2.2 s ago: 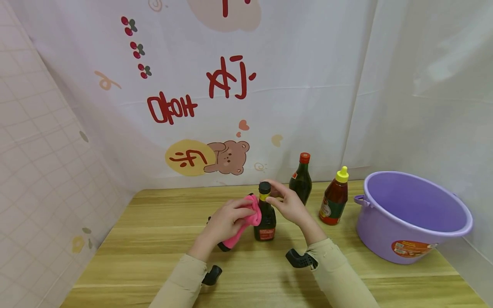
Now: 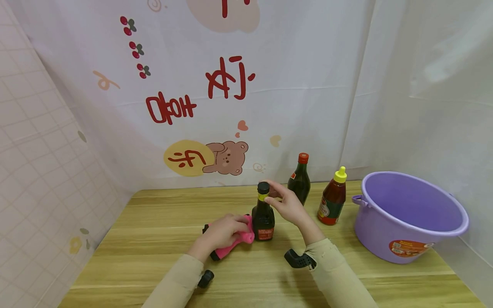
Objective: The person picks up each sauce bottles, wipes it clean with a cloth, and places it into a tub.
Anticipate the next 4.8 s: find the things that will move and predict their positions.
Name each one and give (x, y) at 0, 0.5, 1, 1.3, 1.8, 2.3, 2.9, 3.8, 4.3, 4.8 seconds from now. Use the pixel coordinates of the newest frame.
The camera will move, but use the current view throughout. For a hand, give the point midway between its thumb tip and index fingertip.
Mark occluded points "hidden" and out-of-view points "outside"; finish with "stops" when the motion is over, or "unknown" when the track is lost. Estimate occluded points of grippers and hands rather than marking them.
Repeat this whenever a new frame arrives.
pink cloth with black edge: (234, 239) (234, 238) (229, 235) (225, 230) (223, 230) (221, 227) (229, 216) (243, 210) (245, 215) (242, 223)
left hand: (247, 236) (247, 240) (240, 233) (236, 226) (233, 224) (232, 220) (239, 209) (254, 203) (255, 210) (254, 219)

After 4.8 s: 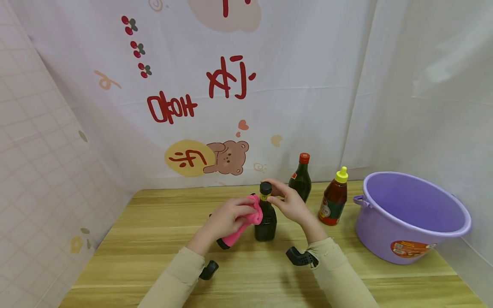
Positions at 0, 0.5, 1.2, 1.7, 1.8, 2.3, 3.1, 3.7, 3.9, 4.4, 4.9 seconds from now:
pink cloth with black edge: (242, 222) (238, 229) (236, 233) (235, 237) (235, 237) (235, 240) (233, 212) (245, 210) (245, 210) (245, 215) (243, 221)
left hand: (255, 219) (251, 225) (248, 230) (248, 235) (249, 236) (250, 239) (244, 211) (254, 208) (255, 208) (256, 213) (255, 219)

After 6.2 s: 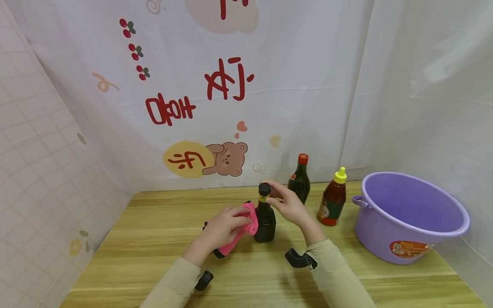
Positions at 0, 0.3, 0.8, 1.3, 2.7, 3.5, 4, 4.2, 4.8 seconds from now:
pink cloth with black edge: (238, 230) (237, 232) (235, 235) (234, 239) (231, 243) (230, 240) (233, 219) (236, 209) (247, 209)
left hand: (251, 229) (249, 231) (248, 233) (249, 238) (243, 242) (242, 238) (244, 214) (247, 205) (258, 206)

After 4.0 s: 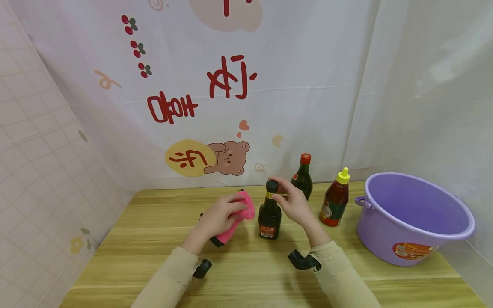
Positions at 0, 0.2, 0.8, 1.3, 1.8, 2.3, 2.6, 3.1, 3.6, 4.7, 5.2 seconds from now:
pink cloth with black edge: (235, 219) (238, 209) (249, 209) (248, 217) (244, 224) (240, 230) (239, 235) (239, 239) (237, 218) (249, 216) (247, 224)
left hand: (246, 214) (248, 204) (260, 206) (259, 214) (256, 221) (252, 228) (253, 234) (253, 239) (249, 213) (260, 212) (258, 220)

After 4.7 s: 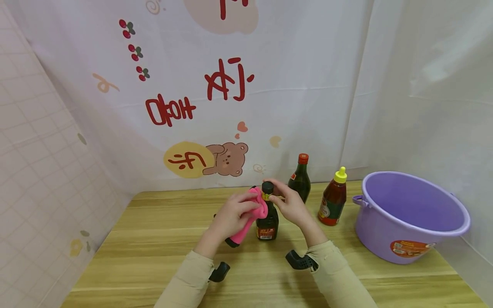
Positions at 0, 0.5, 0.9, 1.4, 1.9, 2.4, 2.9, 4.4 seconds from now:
dark sauce bottle with black cap: (267, 217) (267, 217) (267, 217) (267, 217) (267, 218) (267, 217) (267, 217) (275, 209)
pink cloth with black edge: (248, 216) (246, 224) (242, 228) (240, 232) (238, 236) (239, 239) (237, 240) (232, 238)
left hand: (259, 213) (257, 221) (253, 224) (251, 228) (251, 233) (253, 238) (251, 240) (243, 233)
right hand: (267, 190) (267, 190) (267, 190) (268, 190) (268, 190) (268, 190) (267, 190) (277, 187)

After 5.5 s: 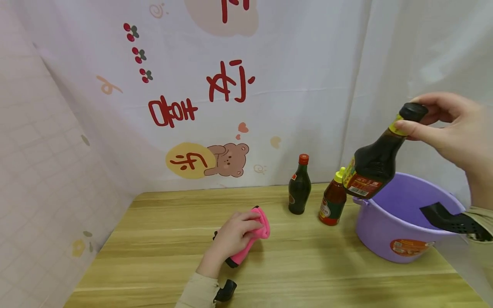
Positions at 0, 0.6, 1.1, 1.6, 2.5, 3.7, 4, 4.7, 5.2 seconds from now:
dark sauce bottle with black cap: (380, 157) (427, 167) (424, 203) (424, 211) (423, 216) stops
pink cloth with black edge: (250, 237) (252, 240) (254, 243) (255, 245) (256, 249) (259, 247) (260, 245) (262, 244) (264, 240)
left hand: (260, 232) (265, 238) (266, 240) (268, 244) (269, 247) (271, 245) (273, 245) (276, 243) (275, 238)
right hand: (405, 116) (456, 127) (446, 168) (440, 188) (437, 199) (433, 192) (422, 181) (376, 174) (352, 174)

